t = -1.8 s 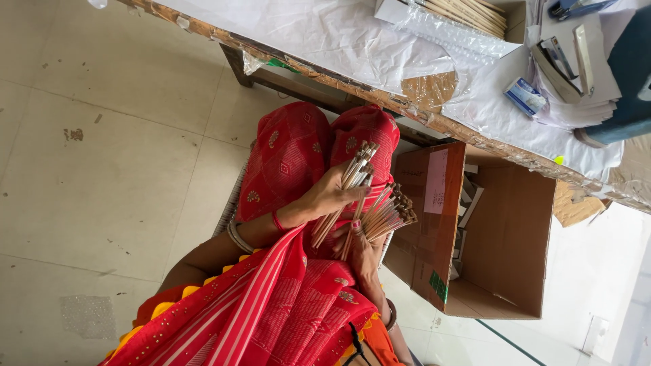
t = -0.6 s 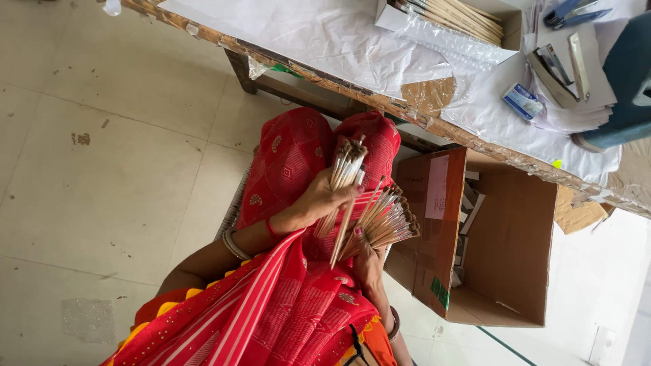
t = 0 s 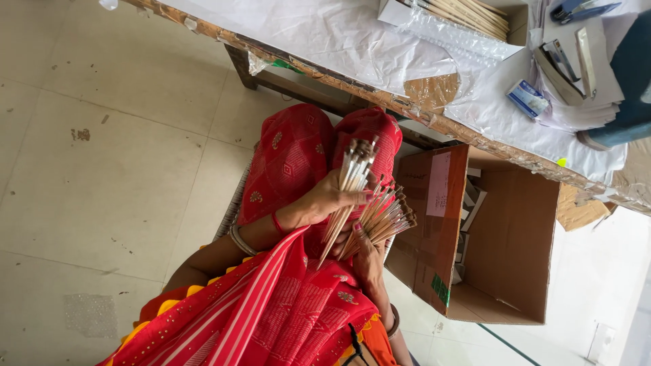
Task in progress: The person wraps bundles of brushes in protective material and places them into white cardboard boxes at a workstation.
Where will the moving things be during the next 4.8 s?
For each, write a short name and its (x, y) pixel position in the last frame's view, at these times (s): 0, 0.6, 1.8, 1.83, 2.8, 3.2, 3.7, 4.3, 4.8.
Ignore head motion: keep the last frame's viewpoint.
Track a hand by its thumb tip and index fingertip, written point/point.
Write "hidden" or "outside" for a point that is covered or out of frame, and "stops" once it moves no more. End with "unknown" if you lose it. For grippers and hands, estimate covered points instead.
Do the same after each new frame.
large bundle of wooden paintbrushes: (348, 193) (347, 202) (343, 193) (346, 193) (352, 205) (326, 207) (191, 137) outside outside
small bunch of wooden paintbrushes: (382, 221) (384, 221) (383, 224) (383, 224) (384, 220) (429, 173) outside stops
left hand: (365, 197)/(363, 188) (373, 206)/(368, 198) (371, 195)/(364, 188) (371, 197)/(368, 187) (381, 208)/(379, 198) (345, 213)/(344, 200) (207, 125)/(196, 113) outside (263, 4)/outside
right hand: (359, 224)/(348, 226) (357, 226)/(346, 224) (361, 228)/(348, 238) (361, 226)/(346, 242) (369, 230)/(350, 250) (387, 180)/(385, 180) outside outside (529, 102)/(523, 91)

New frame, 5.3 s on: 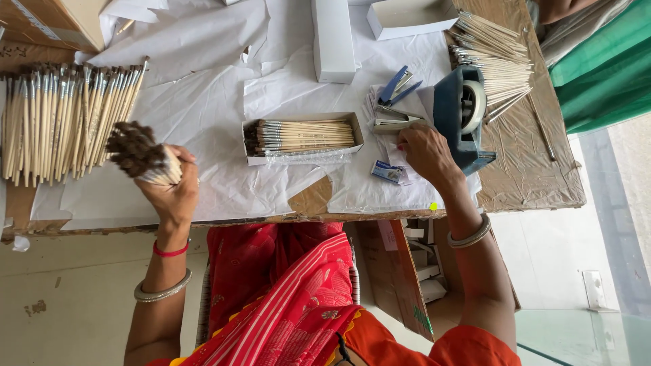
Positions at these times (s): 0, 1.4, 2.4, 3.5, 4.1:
large bundle of wooden paintbrushes: (148, 160) (352, 75) (303, 117) (262, 169) (262, 169)
white cardboard box base: (303, 137) hidden (300, 118) (269, 173) (269, 173)
small white paper sheet: hidden hidden (410, 131) (410, 131) (397, 140)
left hand: (195, 160)/(184, 155) (330, 100)/(340, 81) (306, 129)/(292, 96) (202, 121)/(224, 119) (370, 143)/(363, 144)
right hand: (404, 141)/(403, 142) (350, 101)/(341, 99) (300, 150)/(312, 96) (353, 302)/(349, 309) (394, 136)/(400, 135)

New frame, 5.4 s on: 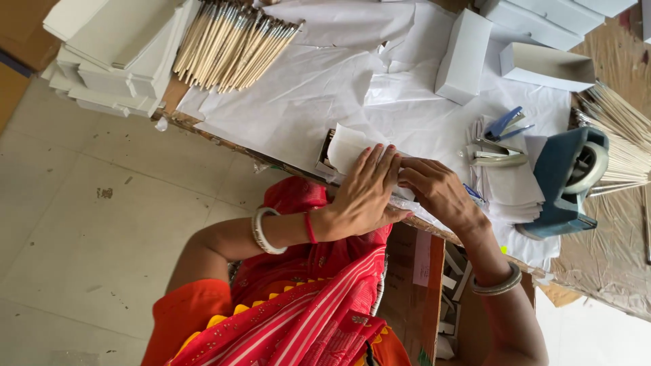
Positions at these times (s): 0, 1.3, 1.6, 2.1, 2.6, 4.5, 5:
white cardboard box base: (368, 168) (391, 185) (387, 163) (387, 162) (390, 162) hidden hidden
bubble wrap sheet: (396, 188) (396, 188) (380, 188) (391, 160) (391, 160) hidden hidden
small white paper sheet: (358, 153) (387, 183) (384, 160) (386, 155) (387, 153) hidden hidden
large brown cardboard carton: (458, 303) (458, 303) (458, 303) (458, 303) (458, 303) (473, 309) (447, 302)
left hand: (408, 211)/(392, 155) (326, 188)/(357, 155) (335, 177)/(365, 150) (356, 151)/(349, 141) (350, 142)/(361, 121) unknown
right hand: (405, 184)/(398, 173) (431, 229)/(422, 181) (407, 210)/(409, 166) (419, 167)/(424, 156) (416, 156)/(424, 153) (403, 319)/(404, 314) (409, 287)/(402, 288)

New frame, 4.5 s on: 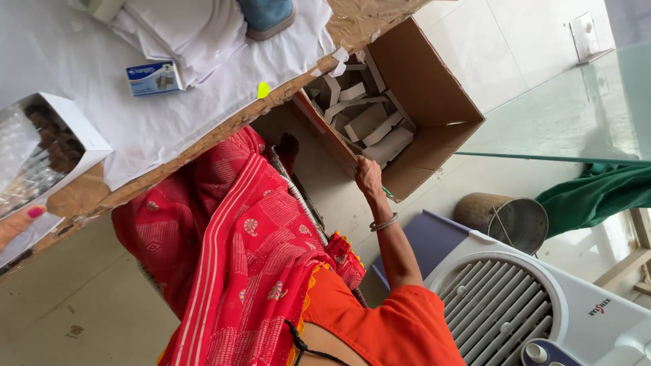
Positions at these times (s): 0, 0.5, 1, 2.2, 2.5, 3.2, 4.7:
white cardboard box lid: (366, 122) (366, 122) (323, 151) outside outside outside outside
large brown cardboard carton: (392, 110) (342, 162) stops
right hand: (360, 164)/(358, 159) (344, 130)/(344, 133) (328, 150)/(330, 147) (18, 236)/outside (20, 233)/outside outside (158, 8)/(133, 2)

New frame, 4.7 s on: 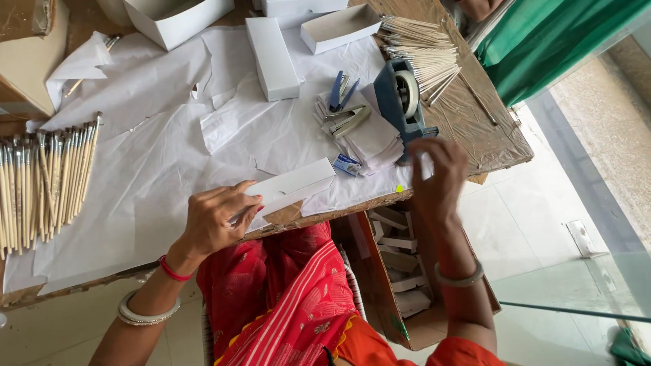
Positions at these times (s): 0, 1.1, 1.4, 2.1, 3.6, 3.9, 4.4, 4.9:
white cardboard box base: (285, 194) (287, 195) (296, 187) (284, 189) (261, 187) (256, 187) (281, 205) (282, 182)
white cardboard box lid: (285, 188) (287, 189) (294, 180) (282, 183) (259, 180) (255, 181) (279, 200) (282, 176)
left hand: (261, 206)/(256, 200) (262, 205)/(264, 195) (271, 198)/(264, 190) (247, 204)/(272, 203) (261, 179)/(261, 169) (255, 175)/(254, 159) (284, 229)/(261, 209) (260, 203)/(282, 187)
right hand: (413, 153)/(411, 149) (441, 148)/(434, 149) (333, 180)/(296, 203) (334, 196)/(316, 198) (437, 143)/(435, 148) (436, 152)/(438, 153) (364, 197)/(297, 217) (354, 203)/(288, 200)

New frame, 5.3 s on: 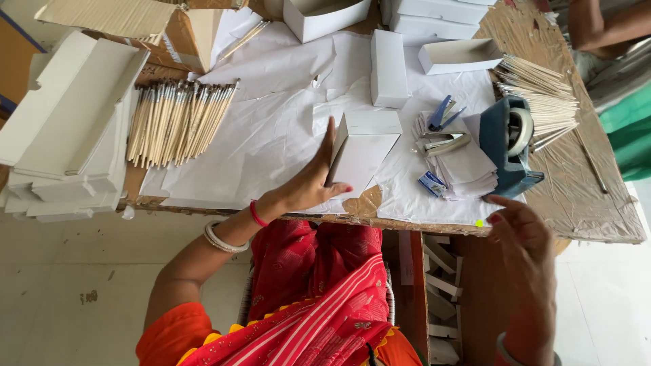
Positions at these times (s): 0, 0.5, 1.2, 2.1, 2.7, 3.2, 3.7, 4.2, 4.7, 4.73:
white cardboard box base: (362, 158) (369, 195) (362, 193) (359, 193) (337, 179) (343, 177) (335, 175) (330, 177) (348, 209) (347, 209)
white cardboard box lid: (364, 151) (371, 189) (364, 188) (359, 189) (337, 173) (344, 171) (335, 169) (330, 170) (347, 205) (347, 206)
left hand: (352, 199)/(350, 138) (344, 203)/(354, 190) (337, 201)/(344, 189) (322, 199)/(343, 188) (292, 193)/(286, 136) (345, 171)/(349, 164) (334, 161)/(332, 152) (329, 169)/(336, 151) (349, 225)/(342, 206) (347, 226)/(345, 208)
right hand: (497, 220)/(493, 200) (539, 175)/(528, 177) (527, 195)/(525, 195) (376, 203)/(338, 210) (370, 213)/(378, 187) (563, 198)/(564, 191) (531, 198)/(525, 200) (510, 205)/(494, 206) (430, 216)/(354, 227) (429, 215)/(353, 228)

